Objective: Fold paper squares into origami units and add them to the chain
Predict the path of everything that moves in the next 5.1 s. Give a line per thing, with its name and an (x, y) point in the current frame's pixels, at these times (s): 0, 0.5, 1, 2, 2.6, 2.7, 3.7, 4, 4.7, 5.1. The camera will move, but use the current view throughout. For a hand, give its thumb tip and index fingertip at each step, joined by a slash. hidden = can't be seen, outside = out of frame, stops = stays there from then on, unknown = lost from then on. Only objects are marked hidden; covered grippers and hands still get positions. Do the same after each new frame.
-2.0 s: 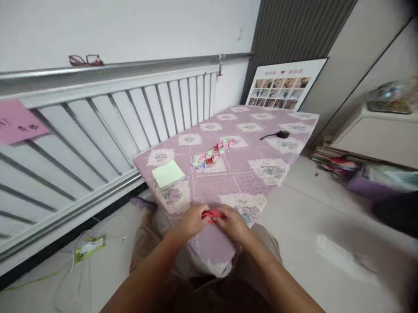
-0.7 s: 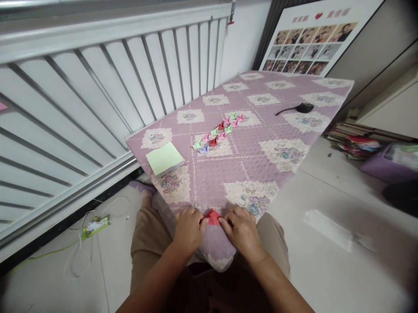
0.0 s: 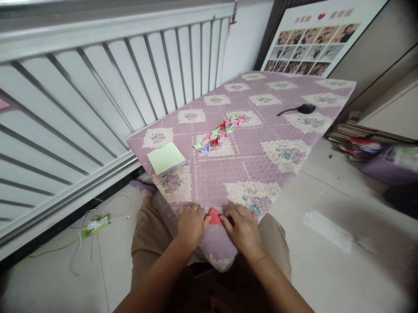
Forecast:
red folded origami paper: (214, 217) (212, 215) (216, 213) (211, 220) (211, 218) (211, 216) (214, 203) (215, 209) (217, 237) (213, 245)
left hand: (209, 217)/(202, 216) (206, 219)/(201, 219) (213, 225)/(219, 217) (207, 224)/(216, 217) (210, 221)/(215, 217) (209, 219)/(215, 216) (216, 219)/(214, 216) (214, 225)/(210, 224) (205, 240)/(209, 240) (198, 244)/(203, 249)
right hand: (223, 215)/(226, 218) (214, 231)/(211, 219) (211, 238)/(211, 221) (218, 224)/(214, 220) (215, 220)/(214, 219) (215, 219)/(216, 220) (221, 209)/(222, 217) (224, 215)/(223, 216) (223, 245)/(215, 250) (226, 279)/(207, 259)

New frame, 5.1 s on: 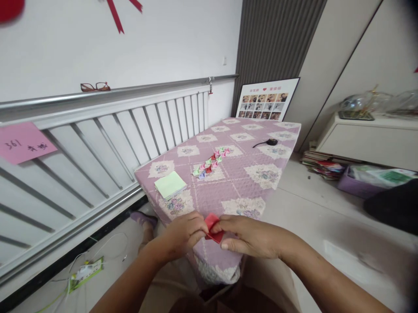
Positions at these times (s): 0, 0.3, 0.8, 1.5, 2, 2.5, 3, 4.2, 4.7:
red folded origami paper: (214, 229) (210, 226) (211, 216) (209, 216) (205, 214) (202, 216) (203, 222) stops
left hand: (204, 231)/(208, 237) (205, 230)/(202, 231) (210, 218)/(205, 213) (205, 219)/(204, 217) (203, 218)/(203, 220) (202, 219)/(199, 218) (205, 224)/(201, 223) stops
right hand: (223, 244)/(211, 237) (214, 231)/(216, 235) (213, 219)/(215, 218) (215, 216)/(215, 222) (217, 206)/(214, 204) (220, 211)/(219, 216) (218, 225)/(209, 226) (219, 229)/(217, 234) (217, 236)/(216, 235)

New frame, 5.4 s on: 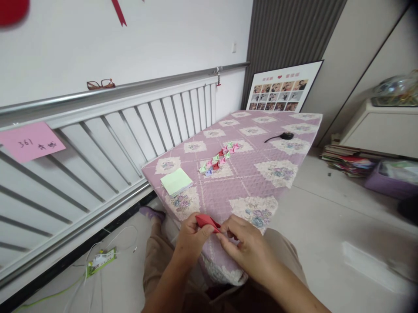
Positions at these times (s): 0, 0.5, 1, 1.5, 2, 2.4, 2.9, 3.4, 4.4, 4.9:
red folded origami paper: (207, 223) (208, 227) (208, 233) (209, 240) (212, 234) (211, 230) (211, 223) (212, 226) (218, 230) (221, 232)
left hand: (212, 225)/(211, 225) (209, 234)/(209, 228) (208, 240)/(211, 230) (212, 246)/(213, 242) (213, 244)/(216, 235) (210, 240)/(210, 239) (211, 231)/(201, 206) (212, 232)/(216, 231) (212, 240)/(210, 248) (218, 242)/(216, 248)
right hand: (222, 231)/(225, 237) (231, 221)/(231, 229) (213, 229)/(213, 232) (215, 240)/(219, 246) (220, 234)/(222, 240) (220, 234)/(221, 238) (218, 223)/(217, 216) (217, 226)/(216, 227) (220, 217)/(224, 227) (220, 220)/(222, 228)

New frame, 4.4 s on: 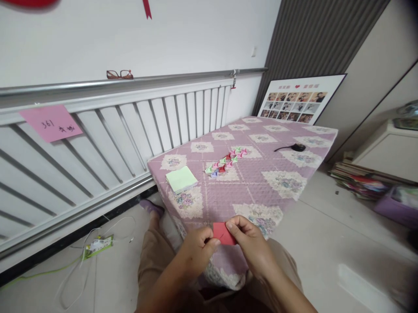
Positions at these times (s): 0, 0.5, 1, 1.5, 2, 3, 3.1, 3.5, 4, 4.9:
left hand: (215, 242)/(213, 249) (219, 244)/(217, 250) (218, 237)/(221, 239) (224, 240)/(222, 235) (219, 234)/(219, 231) (218, 246)/(226, 239) (219, 249)/(225, 240) (218, 254)/(225, 244) (215, 242)/(221, 233) (219, 235)/(218, 226)
right hand: (227, 220)/(229, 231) (224, 223)/(225, 231) (224, 228)/(223, 231) (230, 233)/(228, 228) (231, 233)/(231, 234) (233, 243)/(227, 237) (229, 246)/(224, 236) (235, 250)/(229, 241) (228, 238)/(229, 236) (229, 238)/(227, 228)

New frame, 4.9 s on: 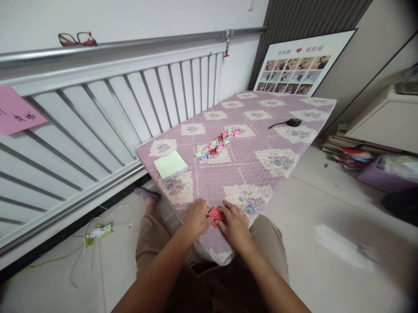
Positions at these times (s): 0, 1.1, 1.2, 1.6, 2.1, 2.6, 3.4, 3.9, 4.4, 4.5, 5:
red folded origami paper: (215, 216) (214, 224) (212, 225) (211, 223) (211, 223) (213, 223) (212, 224) (212, 224) (210, 220) (210, 220) (207, 210)
left hand: (210, 218)/(209, 209) (209, 229)/(209, 229) (208, 229)/(208, 230) (207, 225)/(205, 229) (208, 225)/(203, 228) (209, 224)/(211, 225) (203, 235)/(208, 228) (206, 229)/(207, 226) (207, 222)/(205, 224) (206, 219)/(204, 221) (205, 222)/(211, 213)
right hand: (219, 219)/(218, 210) (219, 226)/(217, 228) (219, 228)/(217, 228) (217, 221)/(220, 226) (217, 220)/(221, 227) (220, 221)/(219, 223) (222, 230)/(219, 226) (219, 226)/(221, 227) (214, 222)/(215, 223) (213, 219)/(214, 222) (215, 212)/(212, 216)

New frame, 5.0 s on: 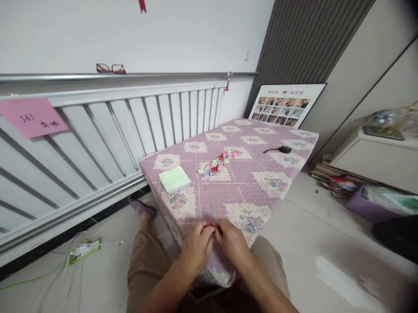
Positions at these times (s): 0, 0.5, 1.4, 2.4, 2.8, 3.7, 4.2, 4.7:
red folded origami paper: (211, 225) (222, 242) (230, 226) (238, 172) stops
left hand: (209, 238)/(215, 229) (217, 258)/(222, 250) (225, 227)/(227, 226) (240, 174)/(240, 175) stops
right hand: (218, 228)/(215, 232) (227, 245)/(225, 247) (233, 228)/(235, 233) (240, 171)/(240, 171) (243, 168)/(241, 173) (243, 169)/(242, 174) (242, 171)/(243, 173) (242, 174)/(240, 173)

